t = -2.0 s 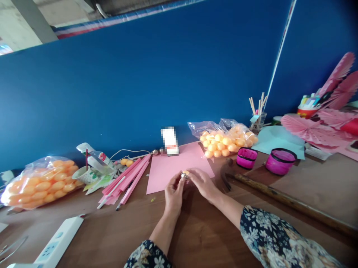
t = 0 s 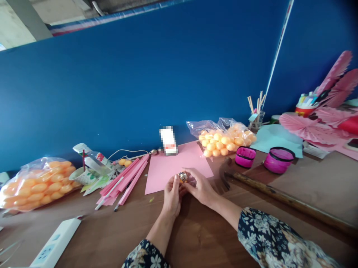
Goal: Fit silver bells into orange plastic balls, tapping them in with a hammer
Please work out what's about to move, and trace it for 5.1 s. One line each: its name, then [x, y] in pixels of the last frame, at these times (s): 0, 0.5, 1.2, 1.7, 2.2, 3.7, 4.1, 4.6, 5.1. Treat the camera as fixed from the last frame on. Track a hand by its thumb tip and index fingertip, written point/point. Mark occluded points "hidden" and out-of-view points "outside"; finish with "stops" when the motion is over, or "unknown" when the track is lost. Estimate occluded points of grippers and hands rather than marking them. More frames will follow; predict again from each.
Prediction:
claw hammer with wooden handle: [280, 197] [280, 197] [288, 203] [261, 217] [234, 216] [239, 218] stops
left hand: [179, 176]/[184, 176] [171, 174]/[178, 172] [172, 176]/[178, 175] [173, 174]/[178, 174] [179, 175]/[175, 169] [182, 177]/[179, 168] [187, 179]/[179, 168] [186, 178]/[184, 173] [183, 177]/[182, 171]
right hand: [185, 182]/[182, 169] [198, 164]/[197, 158] [249, 183]/[242, 174] [225, 179]/[223, 178] [213, 179]/[214, 181] [213, 181]/[213, 185] stops

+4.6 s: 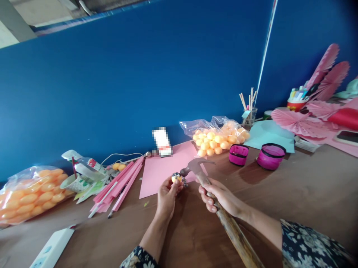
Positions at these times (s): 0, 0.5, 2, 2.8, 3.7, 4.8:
left hand: [179, 180]/[178, 174] [177, 179]/[176, 173] [178, 181]/[171, 171] [181, 181]/[175, 172] [178, 180]/[173, 172] [175, 179]/[172, 171]

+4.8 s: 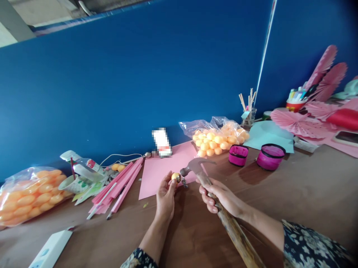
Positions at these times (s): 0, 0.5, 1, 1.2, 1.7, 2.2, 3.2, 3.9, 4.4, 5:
claw hammer with wooden handle: [229, 222] [228, 223] [228, 224] [228, 223] [229, 223] [229, 223] [230, 223] [229, 224] [232, 232] [255, 209]
left hand: [175, 180]/[171, 172] [179, 182]/[174, 174] [179, 181]/[174, 172] [176, 180]/[174, 173] [176, 180]/[171, 173] [176, 180]/[173, 171] [172, 179]/[173, 173] [173, 179]/[175, 175] [171, 179]/[177, 178] [170, 178]/[176, 178]
right hand: [204, 184]/[204, 186] [204, 185]/[204, 189] [203, 185]/[203, 188] [204, 185]/[205, 190] [204, 184]/[206, 188] [204, 184]/[205, 188] [205, 184]/[205, 188] [204, 185]/[204, 188] [212, 177]/[208, 186] [232, 189]/[225, 178]

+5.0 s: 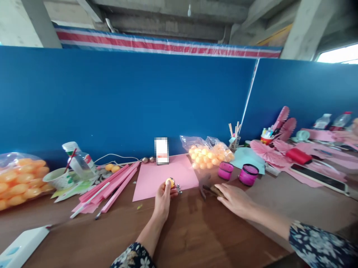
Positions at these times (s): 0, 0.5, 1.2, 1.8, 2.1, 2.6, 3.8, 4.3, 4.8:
claw hammer with wooden handle: [238, 206] [246, 200] [251, 189] stops
left hand: [170, 181]/[173, 183] [170, 180]/[173, 182] [171, 181]/[174, 183] [169, 181]/[172, 182] [169, 180]/[173, 182] [169, 180]/[173, 183] [172, 183]/[171, 179] [179, 188]/[176, 182] [178, 187]/[176, 181]
right hand: [220, 196]/[214, 187] [224, 194]/[221, 186] [233, 189]/[225, 181] [194, 204]/[190, 204] [205, 190]/[203, 192] [213, 191]/[210, 195] [184, 185]/[184, 188] [181, 190]/[181, 189] unknown

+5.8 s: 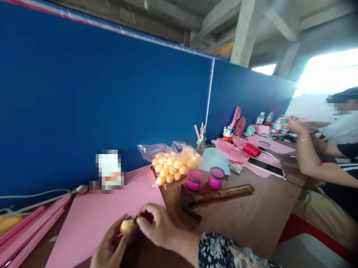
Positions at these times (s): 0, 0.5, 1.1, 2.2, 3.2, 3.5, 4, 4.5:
right hand: [142, 218]/[138, 218] [142, 216]/[139, 220] [138, 221]/[137, 223] [137, 223]/[136, 227] [137, 223]/[136, 228] [137, 223]/[136, 227] [136, 226]/[135, 230] [135, 227]/[134, 231]

